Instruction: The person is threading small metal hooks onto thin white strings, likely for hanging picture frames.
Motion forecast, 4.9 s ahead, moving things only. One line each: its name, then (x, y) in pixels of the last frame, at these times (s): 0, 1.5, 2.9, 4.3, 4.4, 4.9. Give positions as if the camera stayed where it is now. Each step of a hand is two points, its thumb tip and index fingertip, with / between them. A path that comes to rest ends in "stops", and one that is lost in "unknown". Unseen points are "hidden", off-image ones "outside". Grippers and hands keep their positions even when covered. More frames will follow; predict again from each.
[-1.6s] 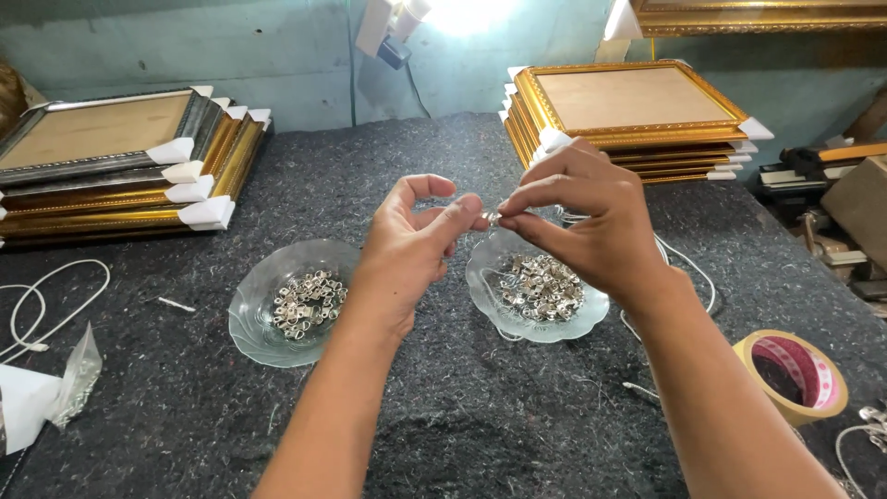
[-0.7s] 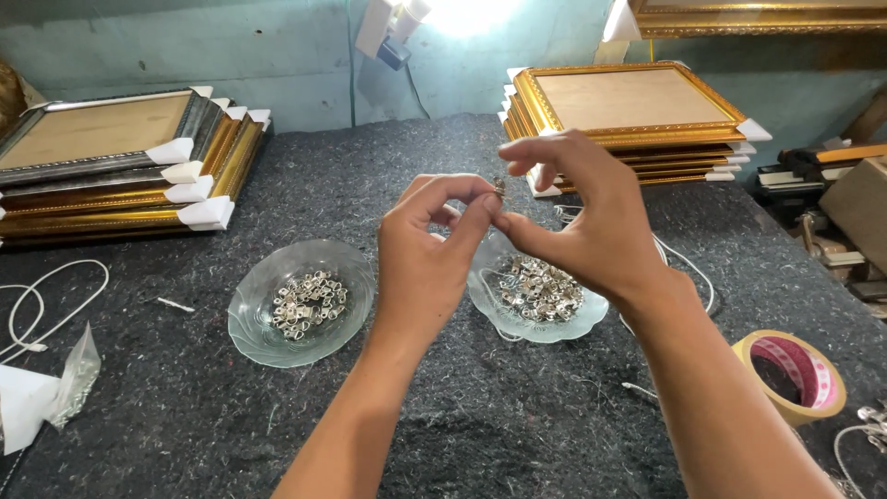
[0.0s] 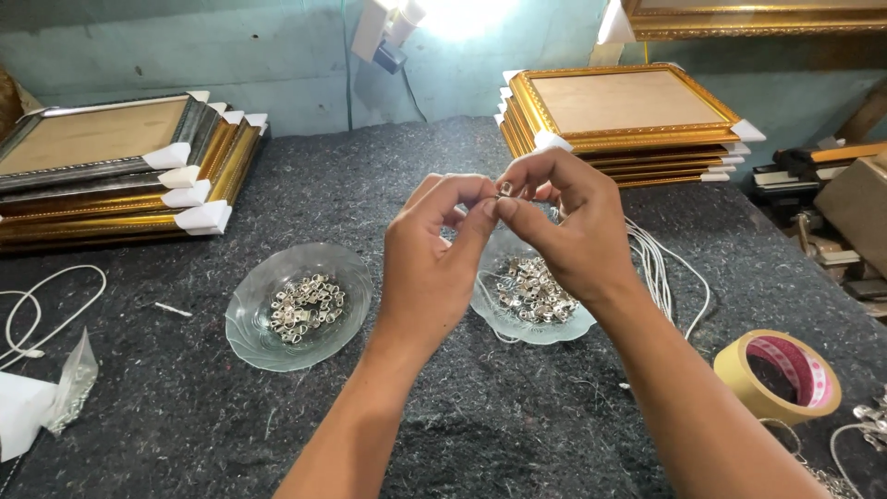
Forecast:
small metal picture hanger: (503, 190) (486, 193) (489, 206) (482, 209) (480, 207) (484, 200)
left hand: (495, 199)/(508, 202) (470, 195)/(480, 189) (479, 210)/(486, 206) (467, 220)/(479, 249) (468, 221)/(481, 250) (470, 200)/(473, 206)
right hand: (491, 201)/(502, 183) (486, 204)/(480, 169) (494, 206)/(499, 229) (494, 199)/(467, 209) (487, 210)/(471, 208) (502, 182)/(498, 195)

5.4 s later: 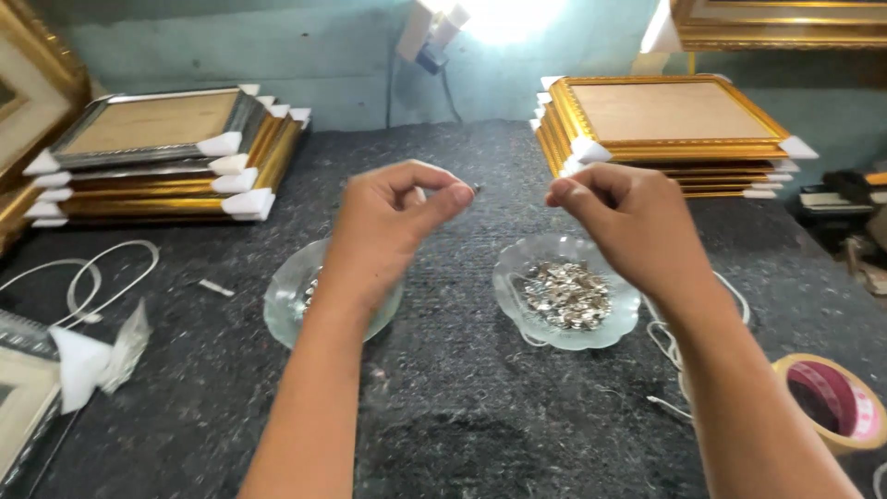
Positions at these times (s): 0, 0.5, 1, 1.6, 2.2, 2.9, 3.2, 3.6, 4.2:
small metal picture hanger: (477, 189) (285, 215) hidden hidden hidden hidden hidden hidden hidden
left hand: (467, 191)/(459, 192) (273, 201)/(279, 217) (231, 179)/(257, 213) (446, 210)/(428, 213) (496, 249)/(484, 231) (516, 253)/(536, 235) (522, 250)/(530, 241) (524, 242)/(533, 234) (512, 233)/(518, 225)
right hand: (550, 188)/(550, 204) (551, 190)/(546, 208) (557, 189)/(556, 202) (554, 216)/(568, 217) (544, 268)/(549, 268) (541, 249)/(541, 250) (557, 311)/(556, 300) (574, 307)/(584, 307) (545, 313)/(563, 307)

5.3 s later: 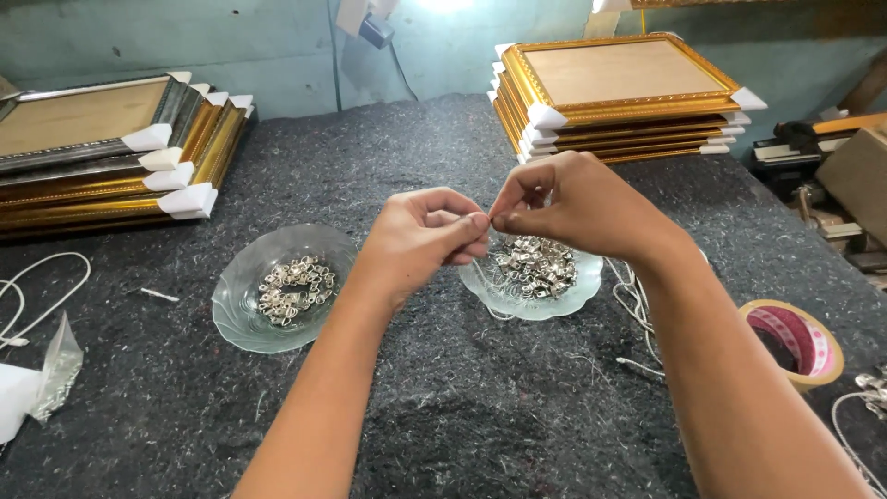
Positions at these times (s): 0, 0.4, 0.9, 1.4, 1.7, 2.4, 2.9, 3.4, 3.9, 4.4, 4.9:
small metal hanger clip: (489, 219) (485, 211) (485, 210) (479, 211) (475, 213) (466, 186) (471, 191) (468, 179) (483, 171) (481, 165) (481, 161)
small metal hanger ring: hidden hidden hidden hidden (502, 268) (484, 187) (478, 189) (473, 177) (487, 171) (483, 164) (486, 159)
left hand: (484, 220)/(487, 217) (479, 223)/(478, 208) (466, 227)/(475, 206) (465, 222)/(472, 203) (458, 220)/(467, 205) (451, 186)/(454, 172) (463, 185)/(464, 172) (457, 175)/(442, 164) (483, 175)/(470, 164) stops
right hand: (495, 229)/(496, 225) (521, 281)/(514, 269) (512, 279)/(522, 278) (510, 279)/(525, 278) (502, 268)/(515, 268) (490, 190)/(484, 175) (480, 193)/(474, 170) (476, 182)/(479, 169) (483, 179)/(489, 159) (465, 191)/(472, 156) (464, 187)/(473, 161)

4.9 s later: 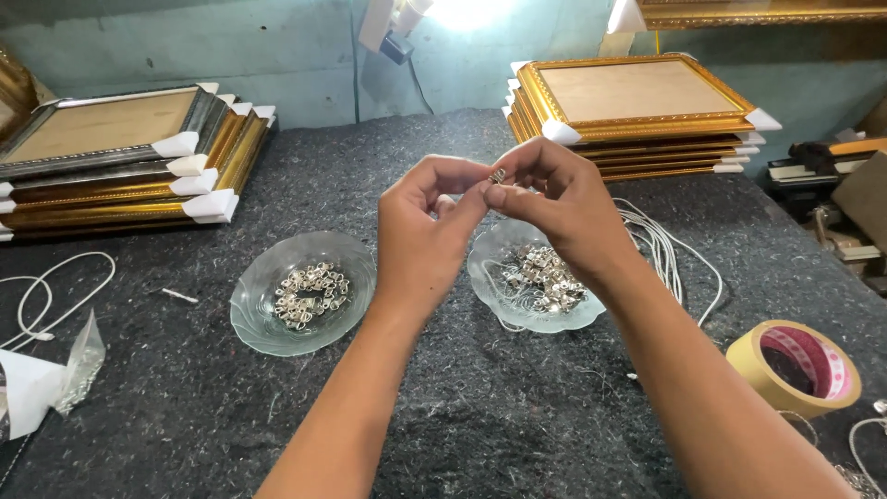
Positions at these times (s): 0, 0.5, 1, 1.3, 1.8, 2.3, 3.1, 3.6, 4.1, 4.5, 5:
small metal hanger clip: (498, 176) (492, 174) (483, 171) (486, 177) (491, 177) (497, 188) (496, 195) (499, 194) (500, 197) (503, 192) (508, 187)
left hand: (493, 189)/(489, 176) (493, 176)/(489, 170) (469, 178)/(471, 177) (474, 183)/(473, 183) (478, 185)/(479, 194) (489, 199)/(489, 219) (488, 203)/(494, 227) (486, 206)/(490, 231) (491, 207)/(498, 231) (502, 205)/(510, 234) (499, 191)/(503, 223)
right hand: (480, 201)/(489, 175) (484, 178)/(492, 173) (490, 173)/(478, 171) (480, 180)/(482, 170) (489, 190)/(487, 179) (511, 192)/(497, 217) (504, 190)/(511, 218) (508, 187)/(510, 216) (508, 198)/(509, 219) (517, 202)/(511, 220) (535, 183)/(514, 207)

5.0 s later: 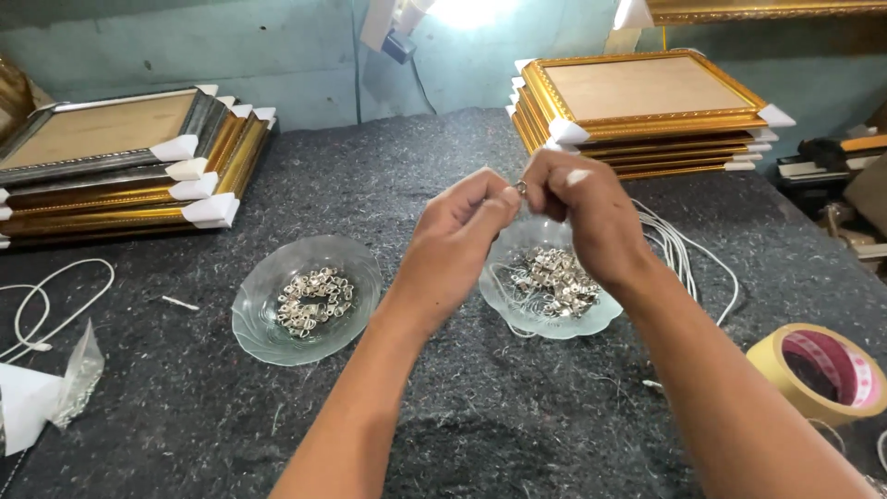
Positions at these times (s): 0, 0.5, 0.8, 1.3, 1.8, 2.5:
small metal hanger clip: (521, 189) (514, 187) (510, 184) (512, 178) (509, 176) (496, 180)
small metal hanger ring: (523, 189) (517, 184) (513, 181) (516, 175) (514, 173) (491, 180)
left hand: (514, 193)/(517, 227) (510, 200)/(510, 213) (503, 196)/(501, 193) (504, 195)/(499, 190) (492, 167)/(501, 180) (486, 179)/(488, 186)
right hand: (549, 184)/(527, 209) (519, 178)/(515, 190) (530, 150)/(509, 174) (509, 190)/(507, 177) (509, 184)/(515, 164) (569, 150)/(559, 202)

